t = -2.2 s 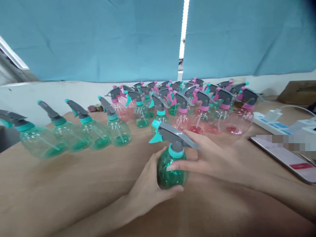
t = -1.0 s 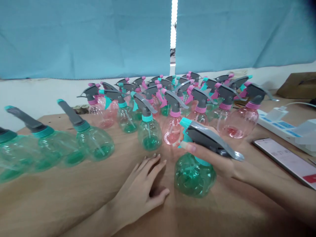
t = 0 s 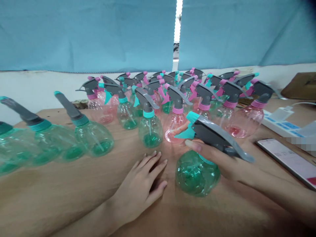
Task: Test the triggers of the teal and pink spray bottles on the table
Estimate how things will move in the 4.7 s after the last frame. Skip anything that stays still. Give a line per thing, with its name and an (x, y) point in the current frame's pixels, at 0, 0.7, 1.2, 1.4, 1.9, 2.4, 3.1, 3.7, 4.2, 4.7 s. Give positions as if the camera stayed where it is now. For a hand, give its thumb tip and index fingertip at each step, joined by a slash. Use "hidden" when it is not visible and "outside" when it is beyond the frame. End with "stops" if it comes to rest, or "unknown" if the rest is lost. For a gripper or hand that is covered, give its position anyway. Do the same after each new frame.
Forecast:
right hand: (186, 144)/(181, 140) (186, 143)/(179, 149) (191, 146)/(194, 146) (190, 142)/(192, 144) (189, 155)/(187, 143) (192, 152)/(184, 140) (190, 147)/(183, 139) (194, 138)/(198, 142) (192, 141)/(199, 149) (189, 137)/(186, 146)

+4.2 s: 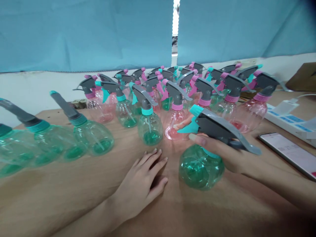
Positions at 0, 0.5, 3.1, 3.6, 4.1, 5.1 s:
right hand: (192, 138)/(199, 145) (187, 134)/(185, 143) (187, 135)/(198, 149) (187, 135)/(193, 147) (192, 136)/(208, 144) (207, 170)/(202, 140)

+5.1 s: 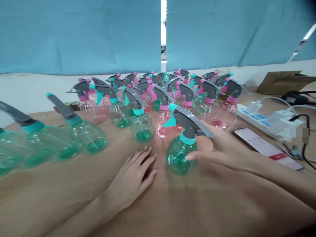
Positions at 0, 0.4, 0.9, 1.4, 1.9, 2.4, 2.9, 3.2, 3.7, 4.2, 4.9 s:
teal spray bottle: (183, 147) (174, 149) (120, 147) (114, 133) (115, 126) stops
teal spray bottle: (141, 120) (141, 120) (141, 120) (141, 120) (141, 120) (141, 120) (140, 124) (144, 138) (167, 167) (189, 156) (183, 145)
left hand: (155, 170)/(157, 156) (144, 183)/(148, 167) (103, 195)/(109, 176) (97, 197)/(105, 179) (97, 196)/(104, 178) (101, 195)/(108, 178) (115, 196)/(123, 184) (136, 181)/(126, 155) (175, 190)/(161, 152) (199, 183)/(186, 140) (159, 170)/(158, 148)
right hand: (187, 157)/(183, 134) (173, 155)/(173, 139) (112, 152)/(120, 136) (106, 133)/(114, 120) (111, 135)/(118, 119) (141, 127)/(148, 117) (131, 125)/(145, 117) (133, 142)/(148, 128) (160, 176)/(176, 161) (174, 138)/(178, 132) (171, 130)/(185, 131)

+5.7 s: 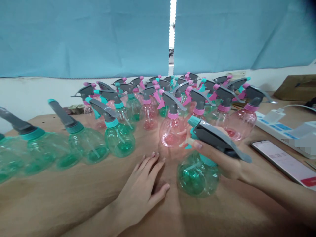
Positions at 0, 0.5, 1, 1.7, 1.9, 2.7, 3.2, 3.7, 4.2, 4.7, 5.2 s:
right hand: (188, 143)/(202, 151) (187, 147)/(180, 141) (186, 148)/(196, 156) (187, 148)/(188, 149) (185, 148)/(188, 151) unknown

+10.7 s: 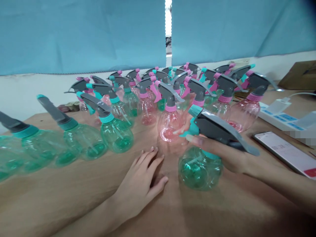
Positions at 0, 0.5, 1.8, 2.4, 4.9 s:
teal spray bottle: (202, 159) (206, 174) (131, 151) (131, 132) (149, 125)
pink spray bottle: (171, 118) (171, 118) (171, 118) (171, 118) (204, 163)
left hand: (166, 177)/(164, 159) (166, 176)/(164, 157) (135, 191)/(140, 176) (136, 193)/(142, 176) unknown
right hand: (187, 142)/(197, 146) (179, 141)/(194, 146) (140, 147)/(153, 122) (137, 130)/(146, 111) (195, 137)/(203, 140)

